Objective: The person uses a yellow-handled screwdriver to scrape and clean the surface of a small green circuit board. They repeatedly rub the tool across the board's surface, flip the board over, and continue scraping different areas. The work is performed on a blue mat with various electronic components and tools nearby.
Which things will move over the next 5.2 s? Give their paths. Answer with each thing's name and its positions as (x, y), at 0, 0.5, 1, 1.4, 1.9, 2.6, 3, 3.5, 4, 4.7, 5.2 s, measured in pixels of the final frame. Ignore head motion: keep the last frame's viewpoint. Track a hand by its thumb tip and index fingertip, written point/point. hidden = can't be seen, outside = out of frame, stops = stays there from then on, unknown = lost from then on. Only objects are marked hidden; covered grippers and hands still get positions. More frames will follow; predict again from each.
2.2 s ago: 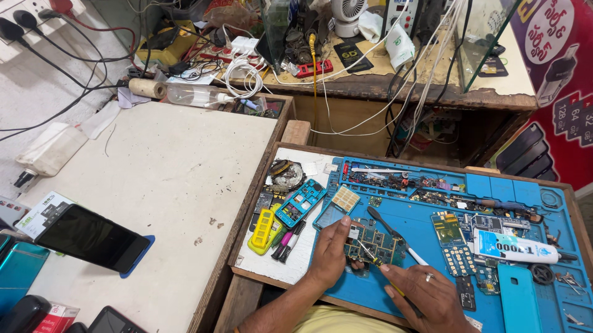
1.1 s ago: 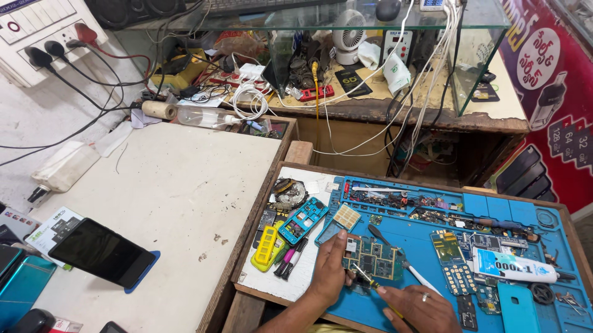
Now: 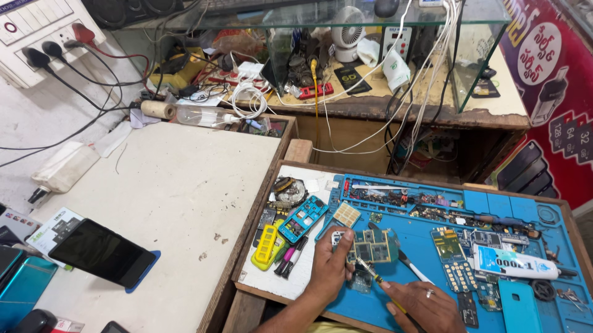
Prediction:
small green circuit board: (367, 248) (374, 255) (365, 243) (368, 248) (367, 243) (377, 270) (386, 263) (363, 232) (373, 243) (365, 236) (366, 235)
yellow and black screwdriver: (384, 286) (395, 285) (400, 285) (397, 281) (421, 275) (421, 284) (425, 284) (420, 279) (412, 285) (401, 290) (411, 284)
left hand: (349, 233)/(356, 240) (359, 239)/(365, 246) (347, 230)/(353, 238) (353, 234)/(358, 240) (362, 240)/(360, 241) (373, 257)/(380, 261) (379, 267)/(381, 258) (359, 239)/(360, 243) (362, 247)/(369, 243) (356, 241)/(363, 241) (357, 240)/(363, 239)
right hand: (390, 302)/(386, 280) (397, 299)/(394, 277) (403, 299)/(400, 279) (399, 295)/(397, 273) (426, 286)/(420, 273) (410, 288)/(407, 277) (415, 290)/(414, 280) (420, 285)/(413, 276) (409, 294)/(408, 271) (402, 297)/(398, 281) (409, 293)/(407, 273)

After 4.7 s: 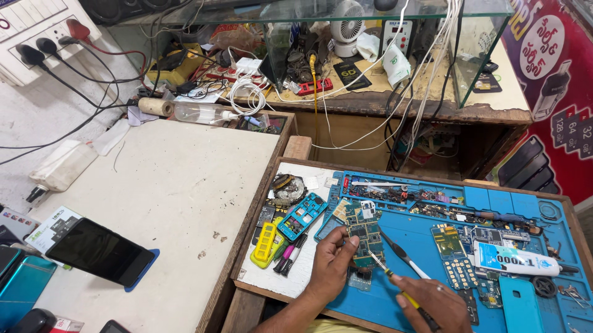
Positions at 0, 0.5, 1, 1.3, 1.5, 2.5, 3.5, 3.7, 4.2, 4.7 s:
yellow and black screwdriver: (400, 287) (410, 281) (413, 280) (415, 277) (412, 276) (399, 290) (405, 285) stops
left hand: (355, 238)/(363, 238) (356, 238)/(363, 237) (362, 239)/(366, 226) (361, 236)/(368, 226) (363, 237)/(370, 229) (358, 237)/(365, 232) (360, 239)/(364, 229) (362, 240)/(365, 230) (360, 237)/(360, 229) (362, 237)/(360, 233)
right hand: (401, 295)/(398, 278) (409, 290)/(407, 270) (409, 289)/(410, 265) (410, 287)/(412, 261) (407, 285)/(407, 262) (399, 300)/(394, 277) (402, 296)/(401, 270) (403, 295)/(402, 269) (398, 297)/(395, 271) (402, 293)/(399, 274)

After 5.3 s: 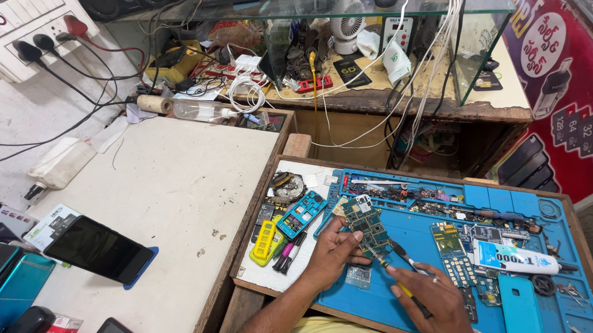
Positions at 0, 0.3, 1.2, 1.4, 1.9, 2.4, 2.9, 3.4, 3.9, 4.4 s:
yellow and black screwdriver: (397, 280) (395, 282) (396, 281) (399, 278) (405, 277) (407, 278) (402, 281) (399, 282) (401, 282) (429, 271)
left hand: (359, 232)/(358, 227) (360, 233)/(361, 227) (362, 238)/(369, 236) (364, 238)/(369, 237) (363, 240)/(370, 236) (363, 237)/(369, 237) (363, 239)/(368, 237) (363, 238)/(369, 237) (363, 239)/(369, 238) (359, 232)/(365, 225)
right hand: (396, 289)/(391, 270) (396, 291)/(391, 273) (397, 289)/(392, 271) (399, 287)/(394, 269) (404, 285)/(400, 267) (407, 284)/(402, 266) (404, 287)/(398, 268) (401, 291)/(394, 272) (401, 289)/(395, 269) (425, 276)/(421, 263)

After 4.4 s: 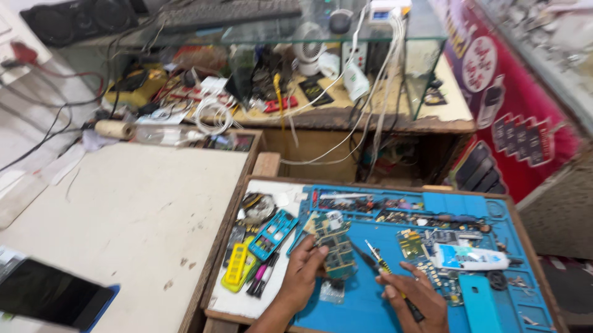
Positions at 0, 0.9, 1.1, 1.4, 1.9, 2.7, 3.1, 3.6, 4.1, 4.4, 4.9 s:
small green circuit board: (334, 244) (360, 261) (356, 264) (352, 270) (343, 268) (349, 281) (352, 271) (353, 274) (353, 273) (357, 273) (360, 275)
left hand: (326, 249)/(331, 242) (357, 273)/(353, 252) (353, 276)/(353, 256) (358, 281)/(359, 268) (352, 277)/(348, 260) (363, 312)/(356, 262) (347, 273)/(349, 257) (350, 274)/(352, 273) (348, 274)/(351, 272) (328, 252)/(343, 256) (340, 255)/(347, 257)
right hand: (390, 286)/(385, 274) (382, 285)/(380, 274) (380, 285)/(379, 276) (379, 285)/(378, 275) (365, 303)/(377, 263) (369, 315)/(378, 272) (370, 306)/(384, 264) (369, 307)/(384, 265) (371, 307)/(387, 268) (375, 304)/(391, 263) (377, 309)/(392, 269)

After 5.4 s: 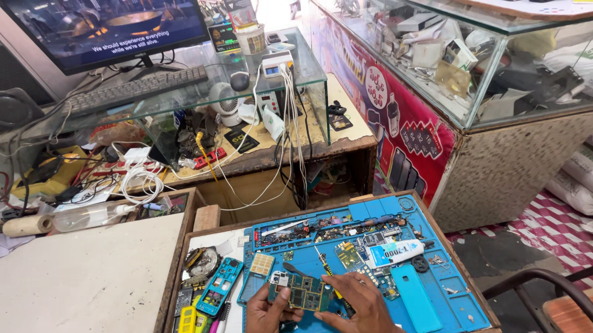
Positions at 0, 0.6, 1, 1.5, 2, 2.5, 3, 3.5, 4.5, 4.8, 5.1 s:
small green circuit board: (301, 291) (300, 294) (299, 295) (299, 288) (298, 288) (295, 299) (294, 293) (292, 300) (298, 285) stops
yellow and black screwdriver: (333, 280) (331, 284) (329, 281) (331, 282) (330, 284) (325, 290) (327, 287) (322, 289) (328, 280) stops
left hand: (285, 289)/(291, 287) (285, 290)/(290, 286) (284, 291)/(289, 286) (279, 292)/(285, 281) (279, 289)/(284, 281) (277, 287)/(278, 285) (282, 292)/(284, 283) (276, 288)/(281, 287) (289, 294)/(293, 295) (288, 295)/(293, 295) (289, 295)/(294, 299)
right hand: (321, 318)/(326, 277) (318, 319)/(322, 279) (318, 318)/(321, 277) (317, 315)/(322, 276) (316, 318)/(321, 278) (313, 326)/(316, 288) (313, 321)/(317, 283) (312, 326)/(315, 286) (316, 317)/(322, 277) stops

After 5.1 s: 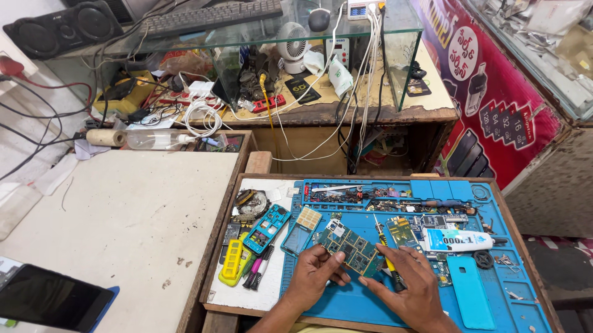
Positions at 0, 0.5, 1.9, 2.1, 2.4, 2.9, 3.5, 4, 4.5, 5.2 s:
small green circuit board: (351, 248) (352, 247) (350, 247) (348, 251) (342, 258) (327, 246) (336, 256) stops
yellow and black screwdriver: (385, 251) (388, 253) (385, 254) (382, 254) (377, 257) (384, 259) (375, 279) (373, 287) (373, 284) (369, 282)
left hand: (340, 254)/(342, 259) (341, 253)/(345, 263) (341, 258)/(343, 254) (346, 265)/(344, 248) (345, 280)/(338, 231) (339, 265)/(319, 232) (345, 278)/(329, 239) stops
right hand: (365, 283)/(379, 246) (365, 283)/(380, 247) (366, 283)/(377, 246) (367, 288)/(376, 249) (363, 294)/(371, 254) (373, 280)/(377, 250) (372, 286)/(369, 267) (371, 290)/(366, 275) stops

